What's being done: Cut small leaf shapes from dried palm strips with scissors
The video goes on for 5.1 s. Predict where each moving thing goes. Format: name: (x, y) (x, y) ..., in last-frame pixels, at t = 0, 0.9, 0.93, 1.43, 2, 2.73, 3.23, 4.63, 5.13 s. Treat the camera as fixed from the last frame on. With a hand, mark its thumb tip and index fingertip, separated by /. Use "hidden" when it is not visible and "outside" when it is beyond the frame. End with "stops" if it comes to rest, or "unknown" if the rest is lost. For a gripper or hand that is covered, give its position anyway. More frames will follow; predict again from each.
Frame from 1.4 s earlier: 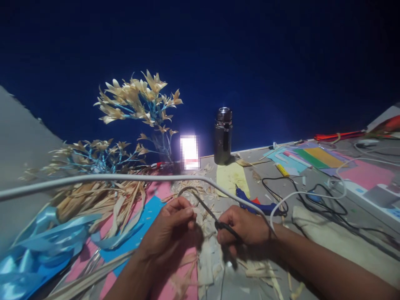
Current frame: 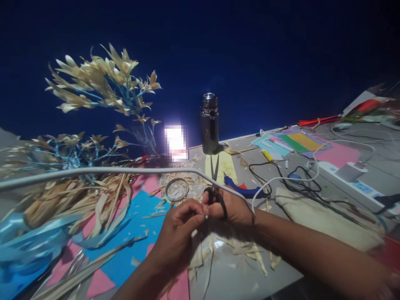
black-handled scissors: (214, 185) (207, 190) (207, 190) (205, 205) (203, 218) (202, 215) (195, 225) (210, 174) (213, 171)
small dried palm strip piece: (206, 215) hidden hidden hidden hidden hidden (197, 223) hidden (196, 188)
left hand: (207, 216)/(202, 220) (195, 152)/(192, 151) (195, 151)/(192, 150) (204, 203)/(213, 195) (199, 222)/(199, 225) (197, 222)/(196, 223) unknown
right hand: (200, 215)/(203, 205) (199, 216)/(202, 208) (199, 217)/(202, 208) (199, 238)/(198, 228) (205, 223)/(212, 226) (198, 232)/(204, 232) (192, 244)/(197, 238) (206, 179)/(208, 182) (205, 188)/(208, 180)

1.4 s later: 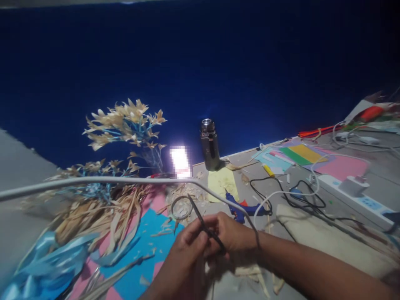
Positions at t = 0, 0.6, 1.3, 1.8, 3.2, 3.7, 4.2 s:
black-handled scissors: (204, 226) (205, 238) (204, 234) (196, 245) (210, 195) (212, 191) (211, 195)
small dried palm strip piece: hidden hidden hidden (198, 243) hidden (197, 208) (205, 212)
left hand: (202, 225)/(212, 215) (201, 242)/(201, 244) (199, 242)/(199, 243) unknown
right hand: (198, 258)/(199, 248) (207, 243)/(213, 246) (201, 253)/(206, 252) (193, 264)/(199, 258) (206, 200)/(209, 202) (205, 209)/(209, 200) (204, 216)/(209, 206)

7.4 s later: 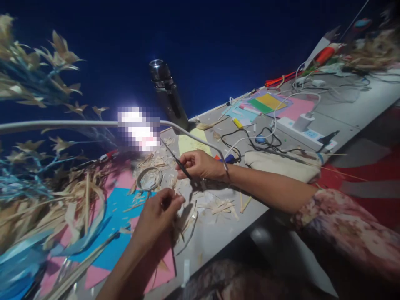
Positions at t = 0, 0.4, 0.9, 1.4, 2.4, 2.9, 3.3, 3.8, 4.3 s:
black-handled scissors: (177, 162) (181, 146) (179, 160) (174, 179) (172, 186) (173, 180) (174, 180) (176, 177) (177, 173)
small dried palm strip piece: (188, 216) (188, 216) (189, 215) (169, 193) (169, 197) (162, 191) (161, 189) (158, 190) (163, 196)
left hand: (186, 197)/(180, 203) (186, 213)/(183, 219) (184, 216)/(181, 223) (182, 195)/(175, 191) (163, 194)/(166, 199) (169, 195)/(174, 195) (158, 194)/(165, 197) (168, 194)/(168, 201) (173, 190)/(170, 196)
right hand: (174, 181)/(178, 170) (176, 158)/(182, 160) (172, 177)/(182, 171) (177, 196)/(177, 185) (182, 190)/(177, 183) (181, 188)/(178, 182) (181, 187)/(180, 183) (181, 186)/(182, 183) (172, 191)/(176, 182)

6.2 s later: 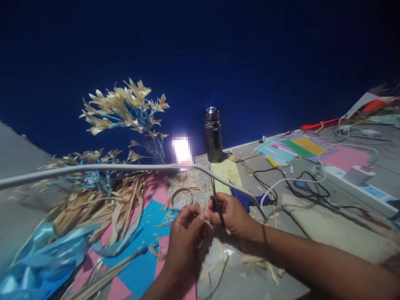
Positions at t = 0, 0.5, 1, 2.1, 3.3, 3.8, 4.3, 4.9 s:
black-handled scissors: (215, 199) (211, 212) (210, 216) (214, 219) (216, 205) (219, 196) (224, 190) (213, 203)
small dried palm strip piece: (206, 218) (191, 211) (191, 213) (190, 211) (208, 220) (210, 231) (202, 213) (187, 205)
left hand: (208, 214)/(202, 217) (194, 209)/(189, 215) (196, 214)/(189, 220) (192, 202)/(189, 206) (209, 222)/(207, 235) (208, 230)/(202, 238) (207, 225)/(201, 236) (190, 204)/(186, 219)
right hand: (202, 219)/(209, 210) (216, 232)/(220, 231) (213, 235)/(221, 233) (222, 227)/(228, 227) (212, 217)/(211, 212) (217, 210)/(213, 205) (216, 202)/(216, 198) (211, 218)/(212, 215)

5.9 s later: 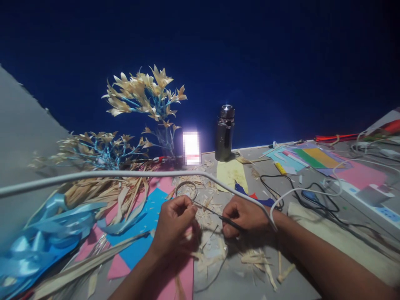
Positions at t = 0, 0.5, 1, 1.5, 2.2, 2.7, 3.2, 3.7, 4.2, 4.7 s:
black-handled scissors: (221, 217) (223, 217) (226, 209) (230, 202) (209, 212) (207, 216) (208, 216) (207, 216) (214, 217) (217, 225)
small dried palm strip piece: (195, 204) (192, 201) (197, 204) (214, 219) (201, 207) (202, 209) (203, 209) (202, 207) (194, 212) (194, 213)
left hand: (199, 206)/(190, 217) (194, 201)/(189, 213) (197, 201)/(195, 212) (207, 205)/(213, 221) (201, 199)/(200, 204) (204, 199)/(201, 208) (204, 199)/(202, 207) (203, 199)/(201, 208) (193, 207)/(187, 217) (193, 209)/(187, 213)

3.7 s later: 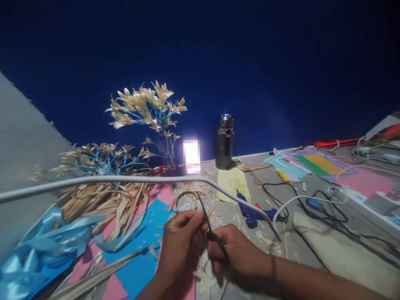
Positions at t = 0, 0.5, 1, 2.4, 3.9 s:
black-handled scissors: (209, 230) (217, 231) (220, 240) (221, 236) (219, 226)
small dried palm strip piece: (204, 220) (195, 226) (195, 227) (195, 221) (199, 219)
left hand: (205, 211)/(203, 220) (195, 221)/(188, 232) (195, 223)/(188, 227) (194, 217)/(188, 223) (200, 215)/(192, 225)
right hand: (201, 249)/(213, 260) (228, 244)/(228, 268) (229, 268)/(232, 274) (223, 265)/(239, 264) (219, 247)/(233, 253)

